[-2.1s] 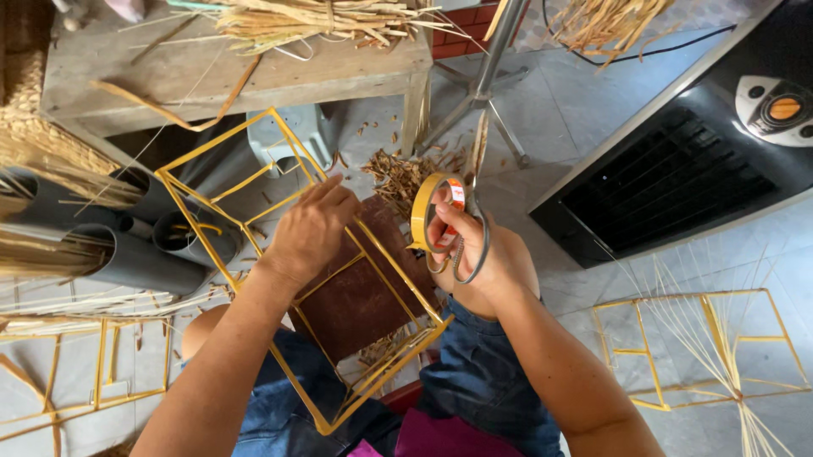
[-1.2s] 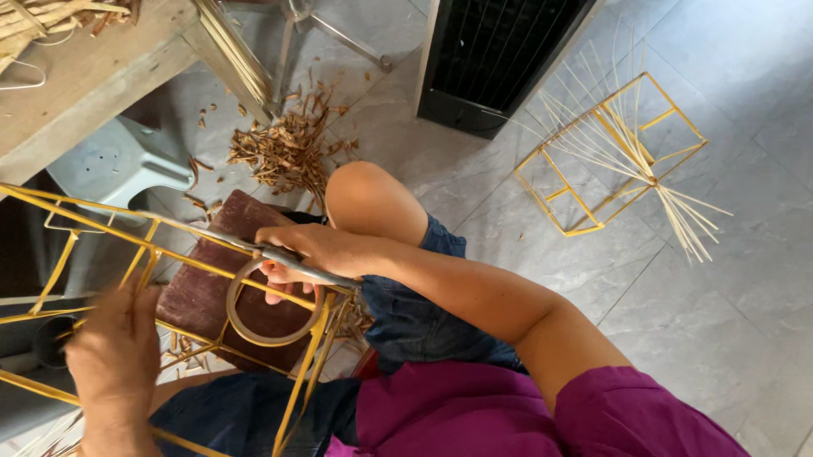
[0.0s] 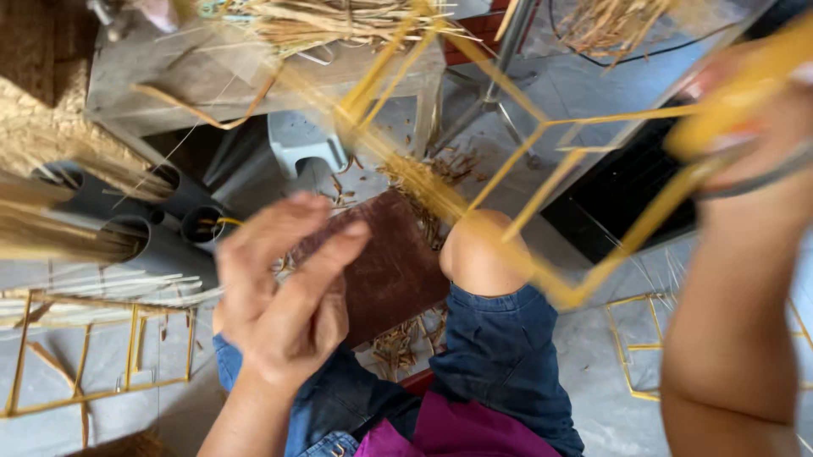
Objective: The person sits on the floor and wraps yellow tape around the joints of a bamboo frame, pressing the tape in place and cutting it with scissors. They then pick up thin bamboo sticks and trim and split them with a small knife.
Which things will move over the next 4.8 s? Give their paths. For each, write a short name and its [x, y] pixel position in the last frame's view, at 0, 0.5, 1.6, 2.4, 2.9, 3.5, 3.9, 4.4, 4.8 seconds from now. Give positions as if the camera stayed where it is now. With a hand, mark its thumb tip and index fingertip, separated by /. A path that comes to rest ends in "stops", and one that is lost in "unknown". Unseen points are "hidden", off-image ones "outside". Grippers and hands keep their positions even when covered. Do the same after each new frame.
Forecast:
yellow box frame: [489, 133] [577, 143] [573, 212] [582, 211] stops
yellow tape roll: [737, 95] [723, 115] [566, 132] [550, 144] [580, 140] [445, 269] [376, 291] [268, 174] [183, 62]
metal scissors: [756, 178] hidden [590, 111] [576, 142] [603, 151] [471, 223] [474, 225] [446, 174] [411, 128]
left hand: [324, 244]/[340, 220] [336, 271]/[345, 264] [357, 259]/[365, 252] [363, 264]/[372, 255] [371, 261]/[374, 249] [431, 293]/[432, 272] [363, 310]/[360, 292] [253, 171]/[258, 170] [166, 34]/[178, 45]
right hand: [713, 72]/[764, 23] [682, 121]/[692, 98] [562, 113]/[575, 103] [564, 127]/[558, 128] [596, 131]/[589, 135] [454, 246]/[457, 237] [456, 228]/[454, 228] [429, 167]/[429, 171] [398, 130]/[400, 139]

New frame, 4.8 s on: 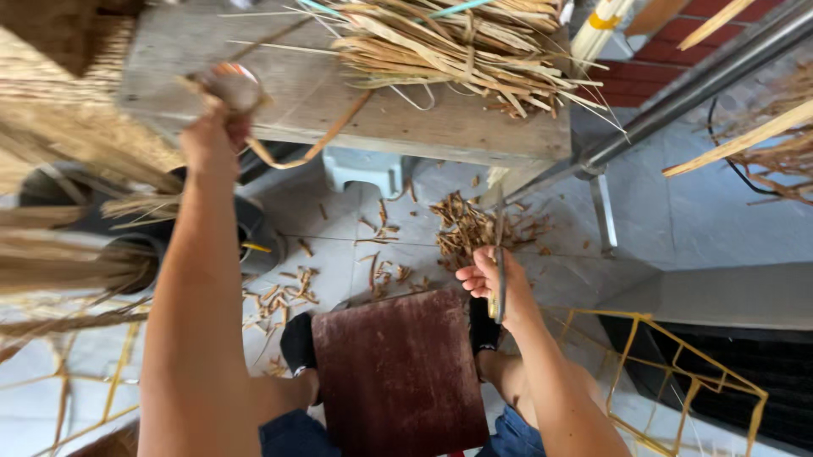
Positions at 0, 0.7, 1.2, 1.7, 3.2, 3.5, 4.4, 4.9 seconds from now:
metal scissors: [498, 254] [491, 286] [499, 262] [497, 254] [476, 197] [468, 139] stops
dark brown wooden stool: [400, 372] [400, 372] [401, 374] [399, 288] stops
teal plastic hanger: [406, 8] [406, 8] [406, 8] [406, 8] [406, 8] [406, 8] [406, 8] [383, 23]
white wire hanger: [414, 96] [414, 96] [414, 96] [414, 96] [414, 96] [414, 96] [365, 52] outside
left hand: [212, 78]/[226, 93] [387, 317]/[374, 305] [405, 308]/[382, 315] [405, 259]/[397, 257] [454, 359]/[459, 356] [407, 196]/[413, 186] [386, 187]/[388, 177] [370, 187]/[373, 179]
right hand: [481, 254]/[478, 256] [473, 282]/[468, 284] [480, 251]/[475, 255] [479, 244]/[474, 248] [474, 212]/[489, 184] [471, 143]/[479, 110] [411, 67]/[413, 48] [419, 13]/[408, 0]

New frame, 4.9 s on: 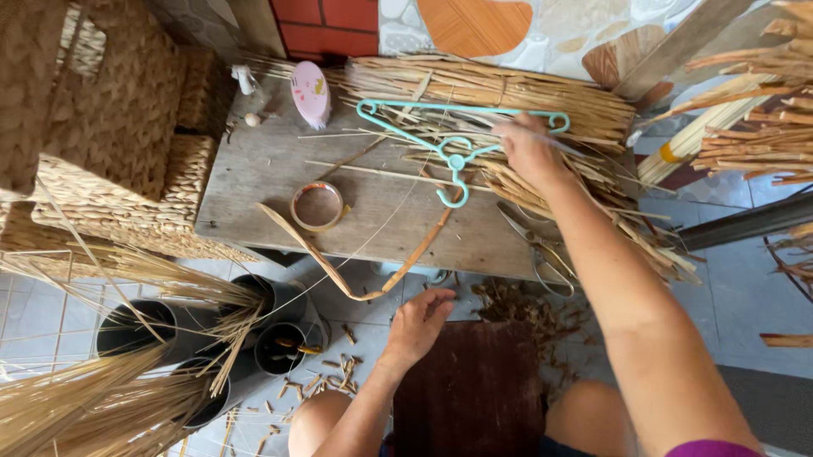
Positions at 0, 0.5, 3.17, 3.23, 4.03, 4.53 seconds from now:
teal plastic hanger: [457, 137] [487, 60] hidden hidden hidden hidden
white wire hanger: [521, 129] [607, 53] hidden hidden hidden hidden
tied bundle of tan straw: [591, 209] [591, 209] [591, 209] [591, 209] [648, 189] [596, 90]
right hand: [500, 136]/[490, 126] [531, 68]/[535, 66] [611, 361]/[600, 341] [628, 329]/[626, 308] [617, 231]/[649, 206] [561, 108]/[590, 72]

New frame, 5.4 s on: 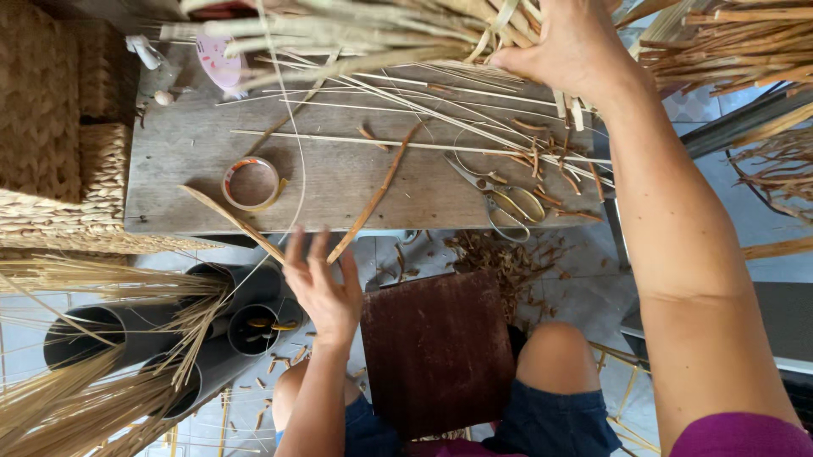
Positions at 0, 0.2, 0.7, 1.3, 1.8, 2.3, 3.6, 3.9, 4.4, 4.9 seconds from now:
tied bundle of pale greenish straw: [445, 32] [419, 31] [458, 21] [457, 47] stops
bent brown straw strip: [311, 264] [311, 264] [311, 264] [307, 285] [312, 255] [305, 252] [298, 248] [290, 237] [219, 198] [234, 89]
bunch of thin bamboo sticks: [470, 117] [470, 117] [470, 117] [470, 117] [453, 116] [476, 129] [463, 112] [466, 93] [554, 165] [494, 219]
left hand: [347, 255]/[322, 233] [328, 223]/[312, 214] [253, 222]/[264, 209] [368, 248]/[349, 239] [331, 221]/[327, 222] [319, 213]/[320, 217] [306, 211]/[310, 211] [292, 209]/[301, 209] [217, 193]/[212, 169] [331, 22]/outside
right hand: [497, 64]/[519, 0] [494, 54]/outside [482, 26]/outside [452, 98]/[451, 70] [435, 116]/[452, 90] [438, 121]/[447, 105] [457, 108]/[465, 84] [455, 92]/[452, 88] [611, 262]/[598, 258] [553, 314]/[545, 305]

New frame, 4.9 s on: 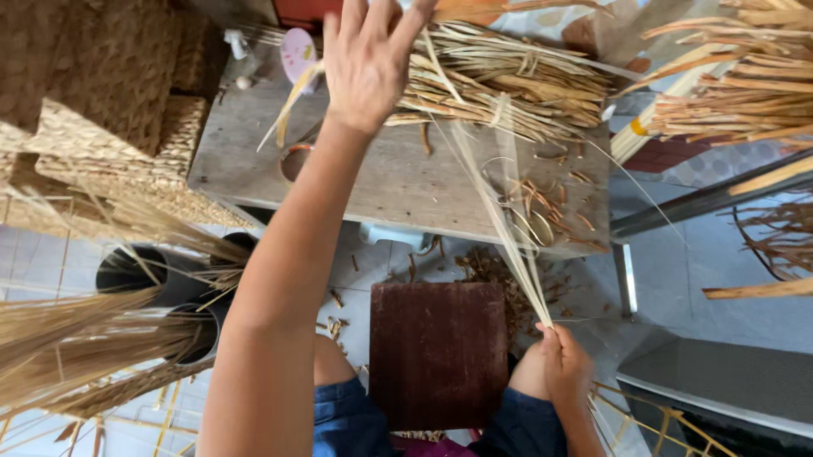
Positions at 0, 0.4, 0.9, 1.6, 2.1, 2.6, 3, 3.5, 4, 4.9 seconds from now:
bent brown straw strip: [302, 86] [328, 104] stops
bunch of thin bamboo sticks: [508, 228] [528, 222] [561, 231] [359, 266] [433, 277] [478, 275] [438, 267] [437, 271] [441, 261] [441, 261]
thin bamboo sliver: hidden hidden hidden hidden hidden hidden hidden [464, 400] [660, 392] hidden
left hand: [403, 40]/outside [425, 174]/[417, 148] [477, 358]/[481, 348] [394, 330]/[409, 321] [463, 369]/[473, 354] [489, 340]/[483, 311] [438, 357]/[436, 332] [440, 373]/[441, 357] [435, 376]/[437, 360] [263, 369]/[259, 355]
right hand: [550, 330]/[544, 323] [569, 334]/[561, 327] [609, 357]/[593, 351] outside outside [492, 404]/[474, 402] [441, 357]/[427, 353] [466, 438]/[464, 428] outside/[545, 454] [525, 381]/[519, 369]

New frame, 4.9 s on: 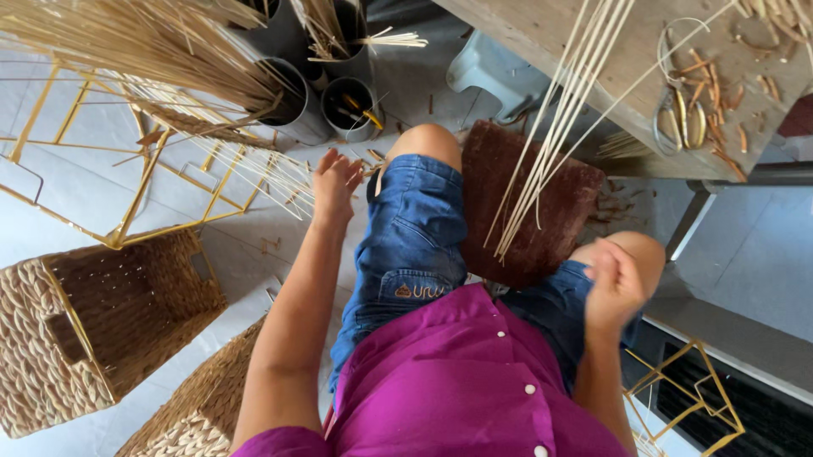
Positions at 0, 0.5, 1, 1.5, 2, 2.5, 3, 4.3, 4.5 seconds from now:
small black-handled knife: hidden hidden hidden hidden [361, 122] [580, 266] [589, 309] [630, 339] [658, 357]
single bamboo stick: [536, 124] [536, 124] [536, 124] [536, 124] [536, 124] [536, 124] [522, 123] [451, 253] [470, 268]
left hand: [345, 152]/[338, 140] [346, 85]/[337, 94] [352, 89]/[345, 91] [355, 86]/[344, 86] [350, 129]/[349, 116] [501, 272]/[505, 265] [514, 192]/[504, 189] [542, 349]/[548, 343] [487, 339]/[498, 334]
right hand: [607, 250]/[605, 239] [621, 261]/[616, 253] [608, 259]/[607, 247] [614, 257]/[613, 246] [629, 253]/[628, 244] [567, 262]/[555, 238] [570, 302]/[567, 288] [608, 324]/[602, 320] [661, 334]/[661, 334]

